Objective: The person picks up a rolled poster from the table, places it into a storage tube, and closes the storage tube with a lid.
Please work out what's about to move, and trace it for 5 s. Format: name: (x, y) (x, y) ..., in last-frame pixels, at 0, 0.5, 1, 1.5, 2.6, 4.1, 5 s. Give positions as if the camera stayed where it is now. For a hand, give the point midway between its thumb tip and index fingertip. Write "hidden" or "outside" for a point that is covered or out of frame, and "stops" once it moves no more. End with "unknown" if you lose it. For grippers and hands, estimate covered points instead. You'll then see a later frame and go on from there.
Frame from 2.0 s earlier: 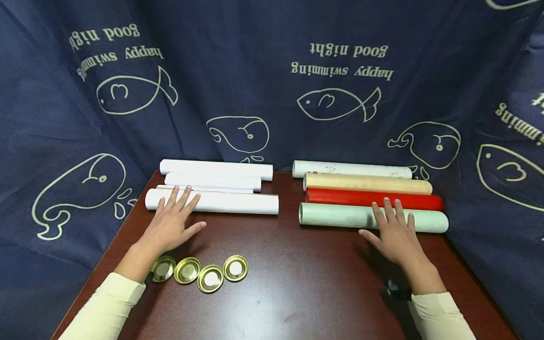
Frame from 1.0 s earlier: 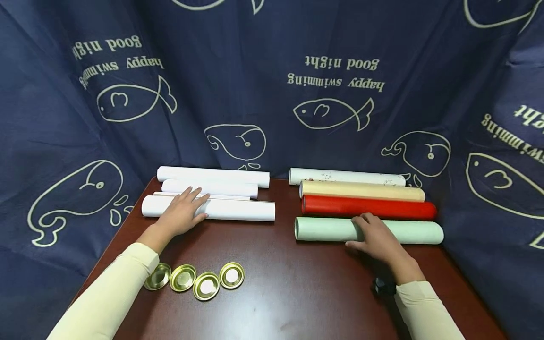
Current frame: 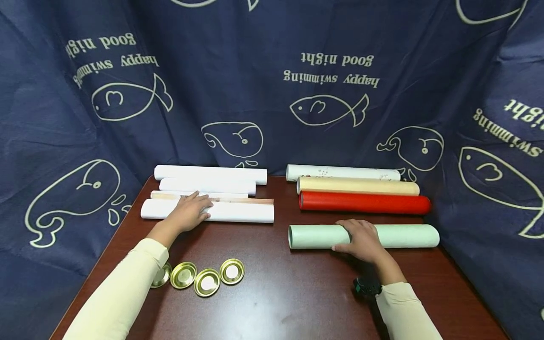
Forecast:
white rolled poster: (208, 211) (208, 212) (209, 214) (203, 214) (209, 218) (257, 237) (263, 241)
left hand: (215, 210) (217, 210) (216, 213) (208, 215) (216, 221) (274, 244) (220, 240)
right hand: (340, 235) (340, 234) (338, 240) (337, 238) (343, 236) (326, 245) (330, 248)

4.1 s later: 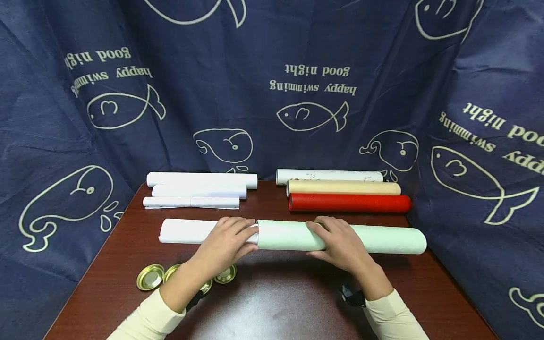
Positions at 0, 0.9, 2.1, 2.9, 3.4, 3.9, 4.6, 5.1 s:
left hand: (263, 239) (212, 238) (239, 234) (251, 236) (259, 231) (263, 230) (243, 263) (235, 274)

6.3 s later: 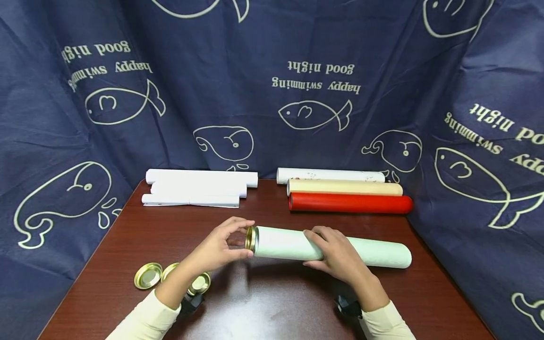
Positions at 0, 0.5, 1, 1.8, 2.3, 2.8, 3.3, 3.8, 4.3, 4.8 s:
mint green storage tube: (334, 248) (336, 247) (341, 239) (353, 222) stops
gold metal lid: (252, 240) (255, 241) (263, 238) (287, 221) stops
left hand: (258, 240) (265, 243) (272, 241) (214, 207) (209, 201) (207, 199) (205, 202) (204, 205) (205, 205) (203, 209)
right hand: (309, 250) (309, 248) (313, 242) (329, 225) (327, 210) (327, 199) (322, 202) (315, 206) (314, 206) (315, 196)

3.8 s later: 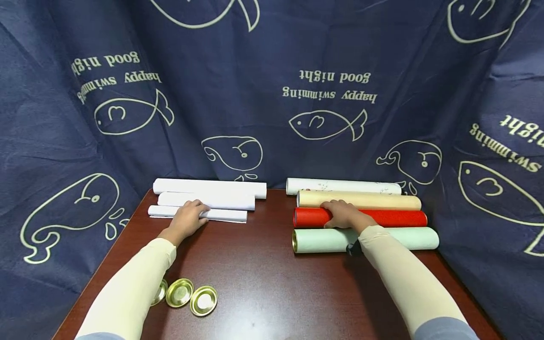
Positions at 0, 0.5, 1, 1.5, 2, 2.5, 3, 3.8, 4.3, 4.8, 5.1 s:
thin white rolled poster: (197, 214) (196, 216) (193, 219) (191, 226) (199, 232) (214, 253) (236, 262) (265, 265) (267, 265) (260, 269) (261, 271)
red storage tube: (360, 218) (359, 218) (358, 211) (362, 221) (371, 244) (367, 258) (357, 261) (358, 263) (360, 266) (357, 270) (357, 271)
left hand: (212, 215) (212, 216) (210, 220) (211, 222) (218, 231) (232, 250) (257, 257) (268, 265) (219, 258) (228, 261) (238, 262)
right hand: (327, 218) (325, 218) (327, 209) (327, 224) (328, 244) (323, 256) (314, 259) (315, 261) (318, 262) (314, 267) (314, 268)

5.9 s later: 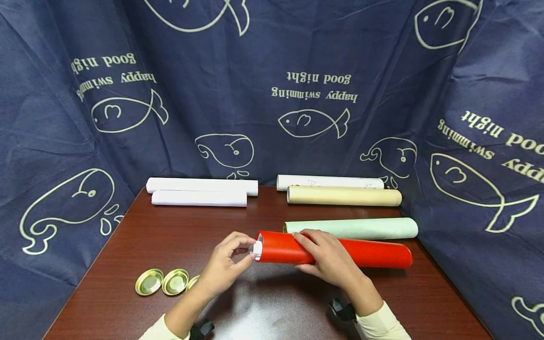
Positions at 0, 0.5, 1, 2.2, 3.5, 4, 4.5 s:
red storage tube: (336, 251) (337, 253) (339, 255) (331, 259) (330, 254) (342, 249) (350, 236)
gold metal lid: (194, 283) (197, 284) (200, 285) (227, 275) (255, 252) (272, 253) (283, 237)
left hand: (261, 250) (250, 257) (216, 283) (239, 279) (266, 256) (247, 240) (213, 210)
right hand: (300, 252) (302, 254) (305, 255) (297, 262) (295, 258) (308, 254) (316, 240)

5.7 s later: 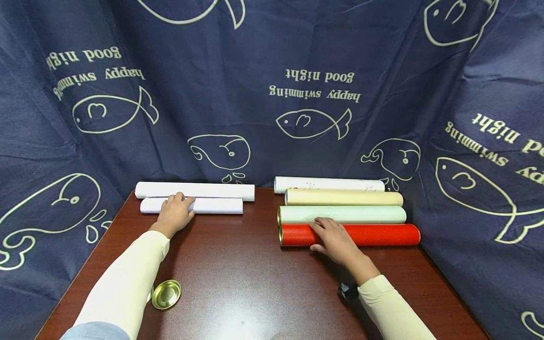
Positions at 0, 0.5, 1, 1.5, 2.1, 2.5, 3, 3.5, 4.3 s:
short white rolled poster: (191, 205) (191, 207) (190, 216) (194, 225) (194, 230) (192, 228) (196, 229) (201, 232) (200, 241)
cream yellow storage tube: (343, 197) (343, 197) (343, 197) (345, 199) (344, 199) (342, 201) (335, 191) (362, 204) (361, 247)
left hand: (198, 206) (197, 209) (199, 216) (203, 226) (204, 232) (203, 230) (207, 232) (212, 231) (210, 240)
right hand: (314, 235) (329, 207) (331, 196) (322, 196) (318, 197) (313, 202) (305, 191) (319, 197) (319, 240)

